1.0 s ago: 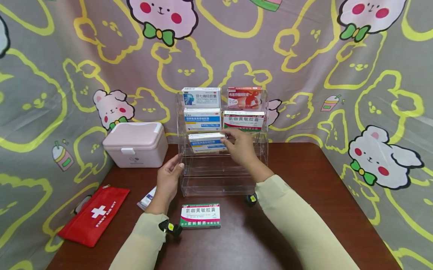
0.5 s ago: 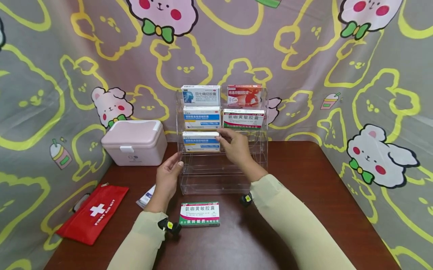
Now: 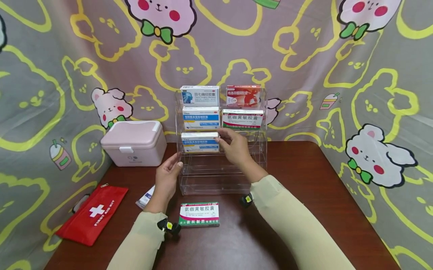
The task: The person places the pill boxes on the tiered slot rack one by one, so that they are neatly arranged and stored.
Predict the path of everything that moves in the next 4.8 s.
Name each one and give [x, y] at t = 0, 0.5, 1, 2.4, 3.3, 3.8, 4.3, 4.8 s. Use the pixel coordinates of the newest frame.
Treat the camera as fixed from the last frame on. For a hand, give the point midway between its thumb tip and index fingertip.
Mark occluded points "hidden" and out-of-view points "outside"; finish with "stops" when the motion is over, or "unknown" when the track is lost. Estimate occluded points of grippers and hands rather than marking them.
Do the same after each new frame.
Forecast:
white, green and red pill box: [199, 214] [199, 214] [199, 214] [217, 212] [231, 206] [242, 155] [244, 130] [242, 137]
right hand: [216, 135] [222, 168] [221, 208] [228, 211] [245, 197] [262, 151] [263, 126] [258, 129]

